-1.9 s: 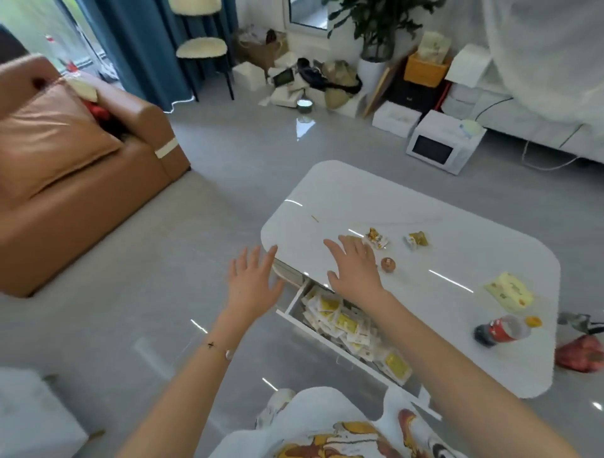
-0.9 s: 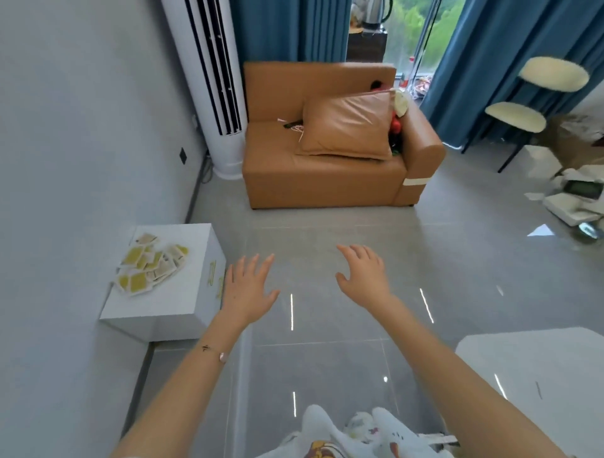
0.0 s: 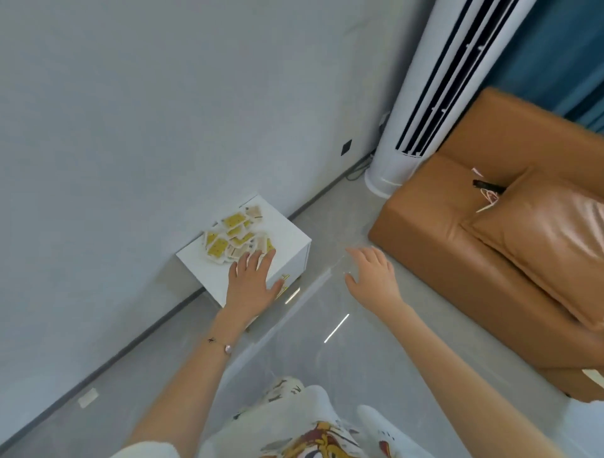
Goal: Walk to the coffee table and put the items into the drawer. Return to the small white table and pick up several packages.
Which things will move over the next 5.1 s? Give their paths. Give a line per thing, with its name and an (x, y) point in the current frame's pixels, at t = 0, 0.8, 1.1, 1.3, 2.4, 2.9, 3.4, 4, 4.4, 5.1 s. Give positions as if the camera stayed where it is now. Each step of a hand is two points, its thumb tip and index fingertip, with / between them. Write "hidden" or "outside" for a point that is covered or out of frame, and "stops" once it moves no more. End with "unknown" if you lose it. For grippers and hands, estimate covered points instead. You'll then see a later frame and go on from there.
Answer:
bunch of yellow and white packets: (217, 247) (217, 247) (217, 247) (217, 247) (209, 260) (202, 266) (199, 263) (159, 326) outside outside
bunch of yellow and white packets: (234, 220) (234, 220) (234, 220) (234, 220) (236, 220) (256, 209) (240, 209) (189, 261) (110, 411) outside
left hand: (282, 277)/(270, 252) (231, 241)/(216, 234) (226, 247)/(209, 244) (223, 247)/(204, 244) (211, 259)/(200, 263) (205, 266)/(197, 270) (201, 262)/(192, 267) (165, 325)/(149, 338) outside outside
right hand: (349, 274)/(349, 249) (290, 204)/(288, 194) (260, 209)/(265, 199) (248, 221)/(256, 205) (241, 218)/(247, 208) (260, 209)/(260, 205) (245, 205)/(243, 201) (193, 250)/(188, 245) (103, 402)/(90, 393) outside

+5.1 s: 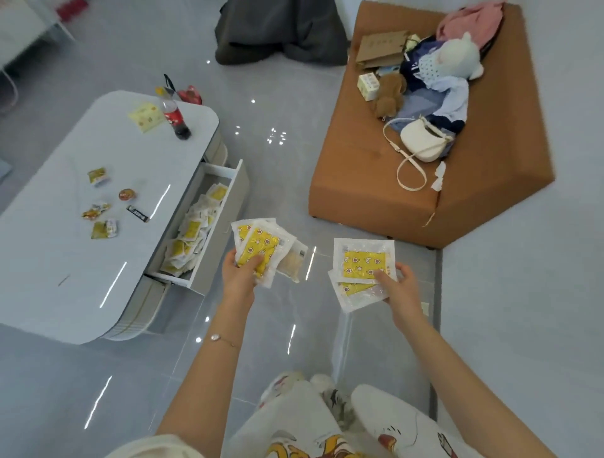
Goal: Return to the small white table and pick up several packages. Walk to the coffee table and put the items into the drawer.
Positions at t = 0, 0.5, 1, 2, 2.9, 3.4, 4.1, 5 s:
bunch of yellow and white packets: (261, 249) (195, 223) (155, 211) (183, 248) (175, 241) (175, 241) hidden hidden
bunch of yellow and white packets: (362, 269) (277, 199) (230, 167) (215, 205) (153, 131) hidden hidden hidden
left hand: (264, 257)/(250, 245) (194, 224)/(183, 225) (155, 209)/(150, 214) (181, 245)/(174, 258) (65, 177)/(33, 188) (60, 331)/(14, 372) outside outside
right hand: (375, 271)/(386, 263) (278, 193)/(285, 187) (224, 156)/(229, 152) (209, 202)/(216, 196) (64, 141)/(40, 143) (20, 279)/outside outside outside

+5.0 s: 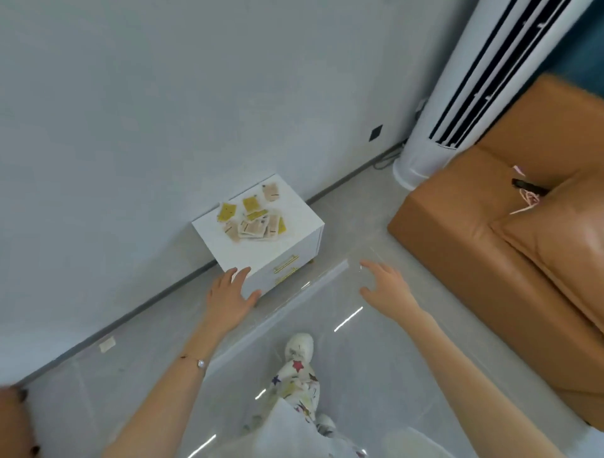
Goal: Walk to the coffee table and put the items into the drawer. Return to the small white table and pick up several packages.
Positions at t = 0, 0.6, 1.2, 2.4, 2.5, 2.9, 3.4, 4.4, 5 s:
bunch of white and yellow packets, printed back on top: (231, 229) (231, 229) (231, 229) (227, 230) (226, 233) (212, 226) (149, 274) outside outside
bunch of yellow and white packets: (251, 203) (251, 203) (251, 203) (264, 196) (267, 196) (257, 173) (169, 185) outside outside
left hand: (259, 289)/(248, 267) (241, 226)/(230, 219) (234, 227)/(214, 220) (227, 228)/(219, 229) (226, 231)/(217, 232) (210, 223)/(202, 228) (146, 280)/(135, 287) outside outside
right hand: (362, 288)/(362, 263) (307, 215)/(305, 203) (255, 201)/(270, 186) (265, 202)/(272, 185) (268, 201)/(273, 187) (258, 179)/(259, 173) (178, 188)/(171, 184) outside outside

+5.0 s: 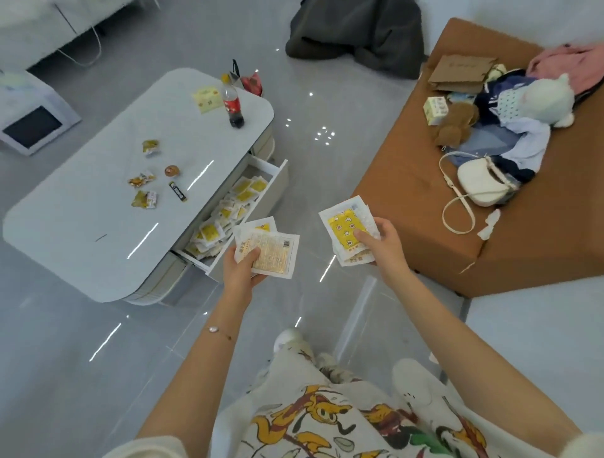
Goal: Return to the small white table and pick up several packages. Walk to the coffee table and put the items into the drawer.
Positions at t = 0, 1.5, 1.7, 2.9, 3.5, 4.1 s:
bunch of white and yellow packets, printed back on top: (266, 250) (218, 230) (224, 219) hidden hidden hidden
bunch of yellow and white packets: (350, 229) (243, 196) (242, 194) hidden hidden hidden
left hand: (258, 252)/(248, 243) (214, 228)/(207, 237) (220, 219)/(214, 226) (99, 251)/(56, 264) outside outside
right hand: (354, 232)/(364, 222) (240, 193)/(245, 187) (242, 192)/(245, 186) (110, 191)/(72, 193) (50, 425)/outside outside

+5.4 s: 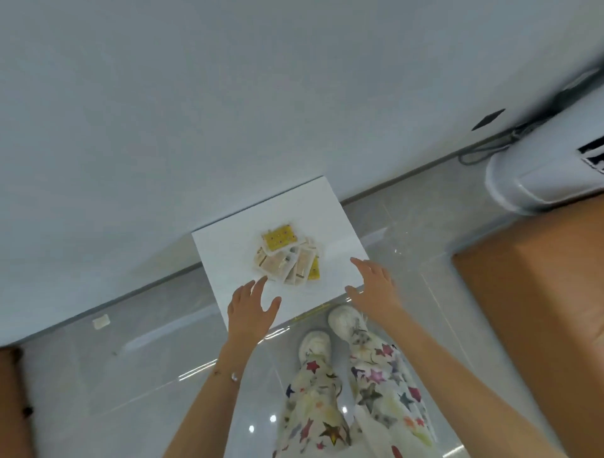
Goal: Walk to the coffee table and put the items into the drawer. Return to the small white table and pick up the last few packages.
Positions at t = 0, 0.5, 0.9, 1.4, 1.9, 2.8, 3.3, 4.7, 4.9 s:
bunch of yellow and white packets: (279, 238) (279, 238) (274, 248) (245, 276) (219, 322) outside outside outside outside
bunch of white and yellow packets, printed back on top: (304, 264) (304, 264) (309, 262) (335, 263) (314, 273) outside outside outside outside
left hand: (279, 295)/(263, 277) (278, 249)/(246, 259) (274, 255)/(247, 268) (247, 285)/(239, 283) (223, 333)/(215, 329) outside outside outside outside
right hand: (349, 284)/(353, 256) (297, 259)/(317, 233) (310, 263)/(321, 236) (337, 261)/(345, 248) (312, 268)/(315, 253) outside outside outside outside

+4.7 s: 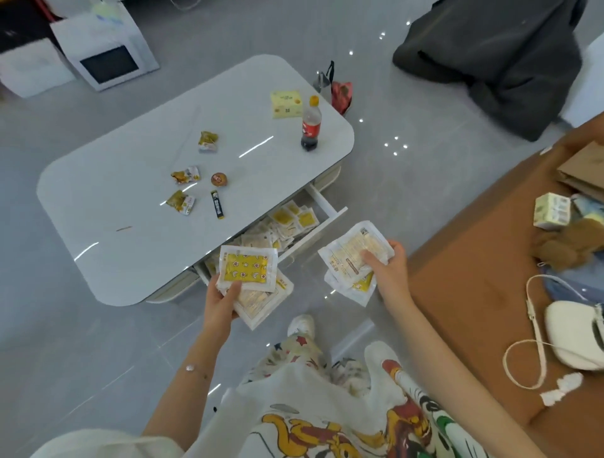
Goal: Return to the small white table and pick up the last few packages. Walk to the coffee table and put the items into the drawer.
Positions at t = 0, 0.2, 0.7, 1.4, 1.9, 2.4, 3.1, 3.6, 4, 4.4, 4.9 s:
bunch of yellow and white packets: (250, 275) (239, 258) (238, 248) (252, 237) (243, 225) hidden hidden hidden hidden hidden hidden
bunch of white and yellow packets, printed back on top: (356, 259) (338, 235) (302, 223) (287, 215) hidden hidden hidden hidden hidden hidden hidden
left hand: (239, 282)/(235, 272) (232, 268)/(224, 260) (239, 258)/(233, 258) (245, 244)/(235, 246) (218, 247)/(197, 243) (159, 359)/(113, 367) outside outside outside outside outside
right hand: (362, 254)/(378, 244) (343, 229)/(357, 221) (303, 222)/(310, 218) (290, 212)/(294, 198) (245, 198)/(236, 180) (198, 272)/(158, 259) outside outside outside outside outside

